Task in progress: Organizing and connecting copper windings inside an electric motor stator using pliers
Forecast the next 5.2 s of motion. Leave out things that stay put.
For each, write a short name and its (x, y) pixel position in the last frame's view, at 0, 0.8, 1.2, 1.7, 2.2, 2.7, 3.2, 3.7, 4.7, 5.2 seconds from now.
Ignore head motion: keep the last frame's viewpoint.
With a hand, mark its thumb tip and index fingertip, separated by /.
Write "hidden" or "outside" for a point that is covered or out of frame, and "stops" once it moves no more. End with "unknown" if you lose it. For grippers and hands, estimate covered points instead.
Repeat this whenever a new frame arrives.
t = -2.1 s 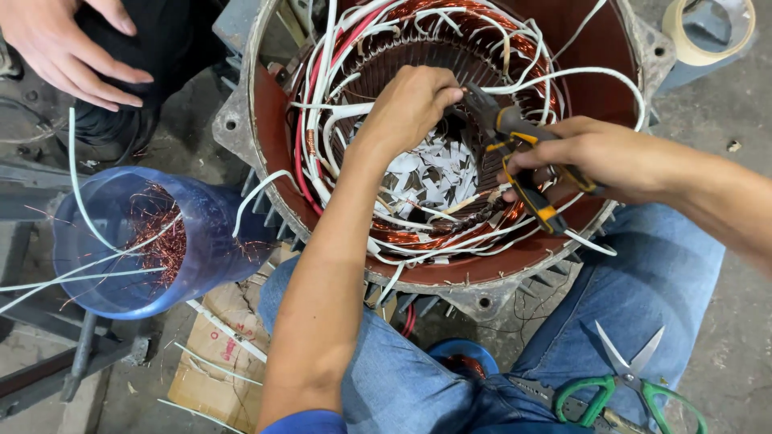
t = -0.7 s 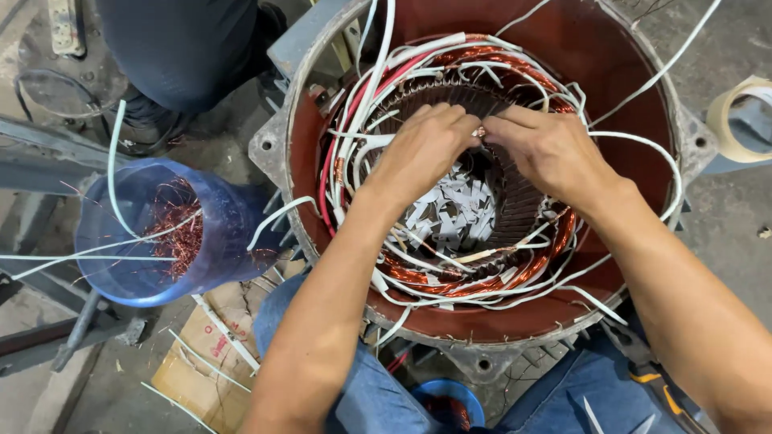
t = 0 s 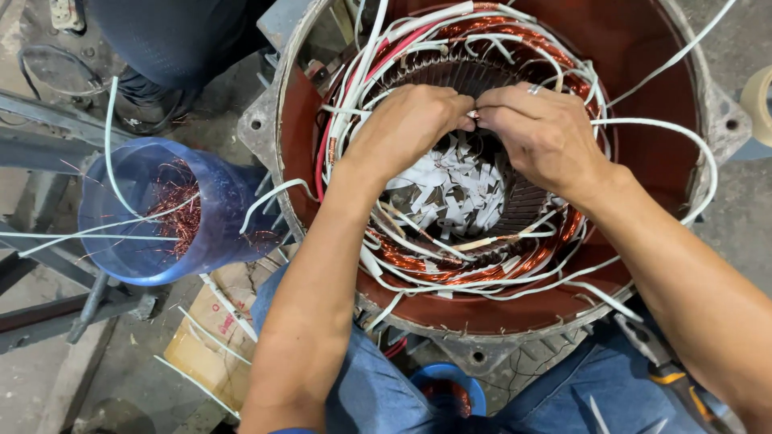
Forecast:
white-sleeved lead wire with copper splice: (473, 115) (483, 98) (487, 100) (484, 102) (476, 108) (479, 102) (487, 102) (479, 107) (494, 107) (499, 115)
thin copper wire strand: hidden hidden hidden hidden (353, 13) (406, 66) (404, 48) hidden hidden hidden
left hand: (474, 124)/(462, 123) (446, 100)/(480, 97) (419, 134)/(435, 70) (440, 116)/(429, 107) (432, 74)/(432, 95) (446, 107)/(438, 84) (483, 91)/(476, 106) (487, 86)/(481, 96) (490, 112)/(490, 106) (491, 122)/(490, 125)
right hand: (497, 107)/(486, 118) (491, 91)/(495, 99) (492, 111)/(491, 93) (490, 108)/(497, 99) (478, 120)/(487, 115) (492, 110)/(491, 92) (498, 112)/(489, 98) (504, 107)/(489, 106) (503, 109)/(496, 104) (511, 130)/(514, 111)

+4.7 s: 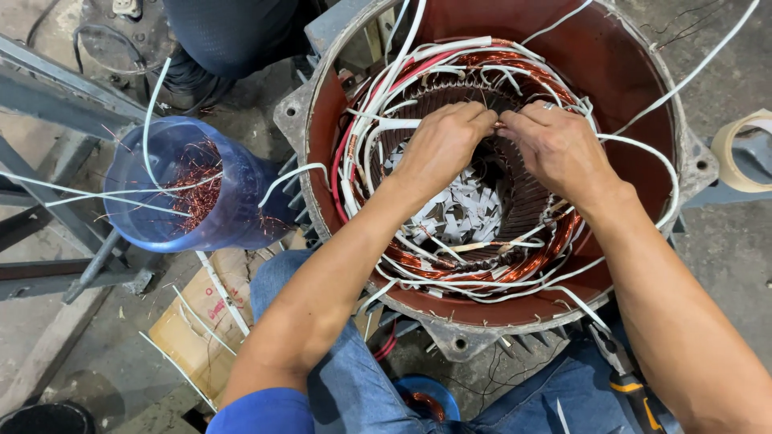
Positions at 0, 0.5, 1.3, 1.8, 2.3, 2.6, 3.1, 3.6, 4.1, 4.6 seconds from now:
white-sleeved lead wire with copper splice: (498, 125) (502, 130) (502, 111) (506, 116) (507, 114) (507, 114) (493, 109) (489, 112) (484, 114) (491, 125)
thin copper wire strand: hidden hidden (487, 142) (495, 176) (495, 179) (494, 176) (481, 155) (493, 136) (487, 137) (487, 152)
left hand: (494, 129)/(495, 125) (495, 137)/(493, 140) (488, 114)/(502, 111) (494, 115)/(504, 113) (500, 113)/(503, 124) (503, 113)/(504, 119) (459, 128)/(474, 110) (493, 147)/(501, 149) (484, 144)/(498, 151) (486, 157)/(496, 164)
right hand: (506, 127)/(500, 123) (511, 143)/(515, 128) (481, 139)/(468, 154) (508, 149)/(497, 147) (500, 140)/(499, 131) (497, 138)/(493, 133) (504, 117)/(502, 98) (493, 120)/(487, 109) (486, 114)/(483, 110) (490, 134)/(490, 119)

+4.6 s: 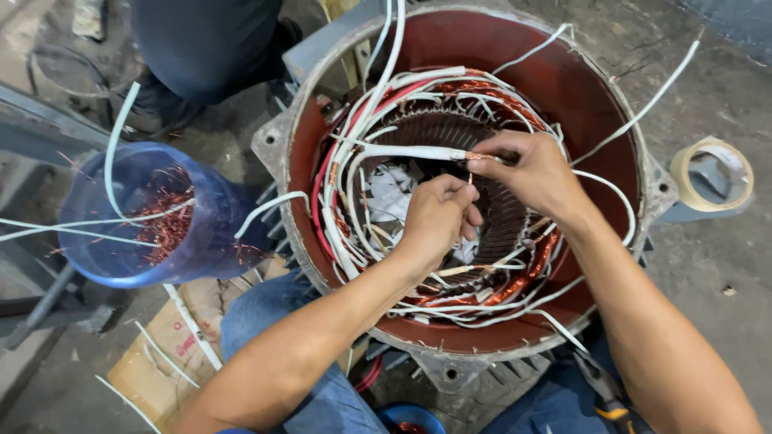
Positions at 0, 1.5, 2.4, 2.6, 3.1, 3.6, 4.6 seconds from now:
white-sleeved lead wire with copper splice: (472, 156) (488, 154) (485, 150) (487, 149) (483, 150) (482, 147) (483, 144)
thin copper wire strand: (469, 181) (482, 76) (481, 121) hidden hidden hidden hidden
left hand: (469, 186)/(478, 193) (487, 150)/(489, 149) (474, 162)/(485, 139) (480, 153)/(482, 137) (482, 155)/(483, 147) (433, 97)/(437, 91) (481, 153)/(484, 143)
right hand: (471, 164)/(470, 149) (490, 163)/(485, 155) (486, 157)/(483, 148) (489, 155)/(485, 146) (488, 157)/(486, 147) (491, 153)/(489, 142) (486, 154)/(487, 137)

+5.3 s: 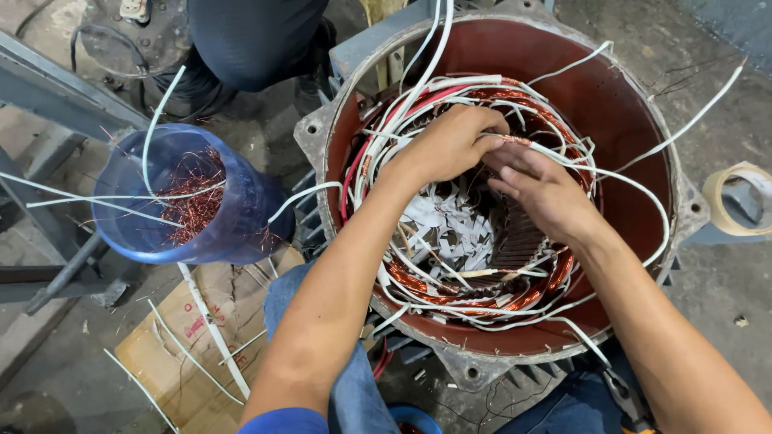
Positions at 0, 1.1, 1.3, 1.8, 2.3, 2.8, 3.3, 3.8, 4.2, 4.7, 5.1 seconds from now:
white-sleeved lead wire with copper splice: (513, 140) (517, 138) (517, 141) (521, 153) (523, 147) (513, 172) (527, 161) (523, 156) (524, 153) (526, 156) (521, 139)
thin copper wire strand: hidden (493, 196) (513, 171) (575, 97) (570, 89) hidden hidden hidden hidden hidden (492, 178)
left hand: (502, 141)/(509, 143) (509, 135)/(519, 136) (510, 137)/(520, 137) (509, 156)/(522, 156) (512, 151)/(521, 153) (501, 181)/(508, 172) (510, 157)/(511, 155) (518, 158)/(514, 156) (515, 155)/(527, 149) (515, 156)/(526, 156) (510, 145)/(519, 141)
right hand: (501, 171)/(494, 141) (510, 160)/(510, 154) (512, 157)/(506, 160) (519, 142)/(523, 140) (524, 136)/(525, 134) (514, 153)/(511, 149) (546, 142)/(542, 125) (502, 190)/(498, 177) (498, 166)/(498, 150) (506, 166)/(489, 178) (531, 165)/(533, 154)

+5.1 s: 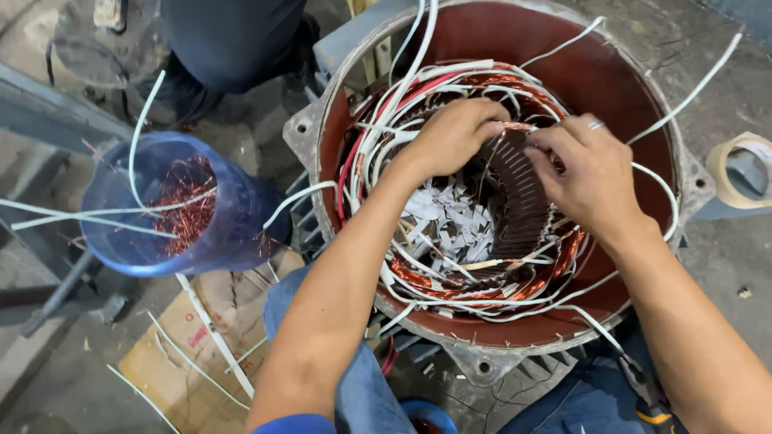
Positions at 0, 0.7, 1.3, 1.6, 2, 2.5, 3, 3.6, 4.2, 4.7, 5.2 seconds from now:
white-sleeved lead wire with copper splice: (515, 125) (511, 140) (506, 145) (509, 146) (513, 158) (519, 140) (524, 131) (518, 138) (520, 137) stops
left hand: (504, 132)/(512, 127) (503, 143)/(517, 145) (500, 146)/(512, 150) (499, 147)/(511, 152) (499, 160)/(506, 142) (507, 153)/(515, 128) (504, 137)/(510, 124) (514, 139)/(510, 139) (515, 144)/(505, 140) (514, 131)/(507, 142) (505, 142)/(504, 126)
right hand: (526, 151)/(528, 140) (510, 150)/(515, 144) (509, 154)/(511, 147) (512, 139)/(515, 136) (508, 141)/(506, 148) (531, 141)/(525, 126) (524, 140)/(521, 127) (526, 140)/(520, 136) (525, 141)/(520, 136) (523, 139)/(520, 132) (525, 138)/(523, 128)

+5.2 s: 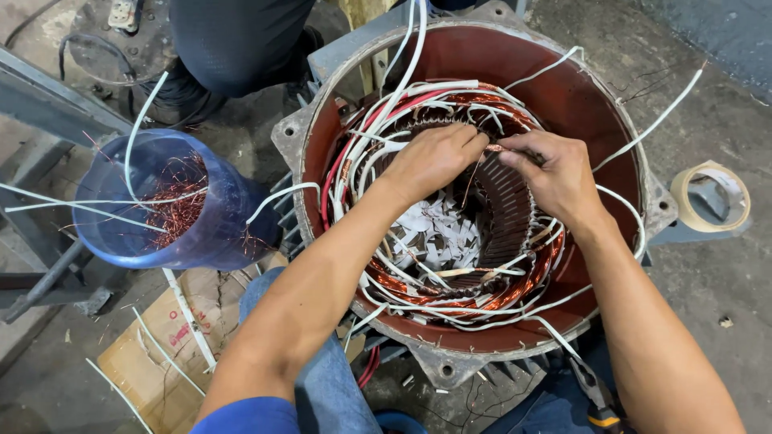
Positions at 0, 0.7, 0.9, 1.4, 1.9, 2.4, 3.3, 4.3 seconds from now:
thin copper wire strand: (470, 183) (474, 179) (476, 185) (482, 164) (488, 143) (494, 121) (496, 124) hidden
left hand: (483, 158)/(482, 143) (475, 153)/(481, 141) (473, 159)/(483, 143) (490, 149)/(486, 146) (487, 152)/(491, 138) (489, 144)/(487, 150) (493, 145)/(493, 140) (497, 151)/(490, 151)

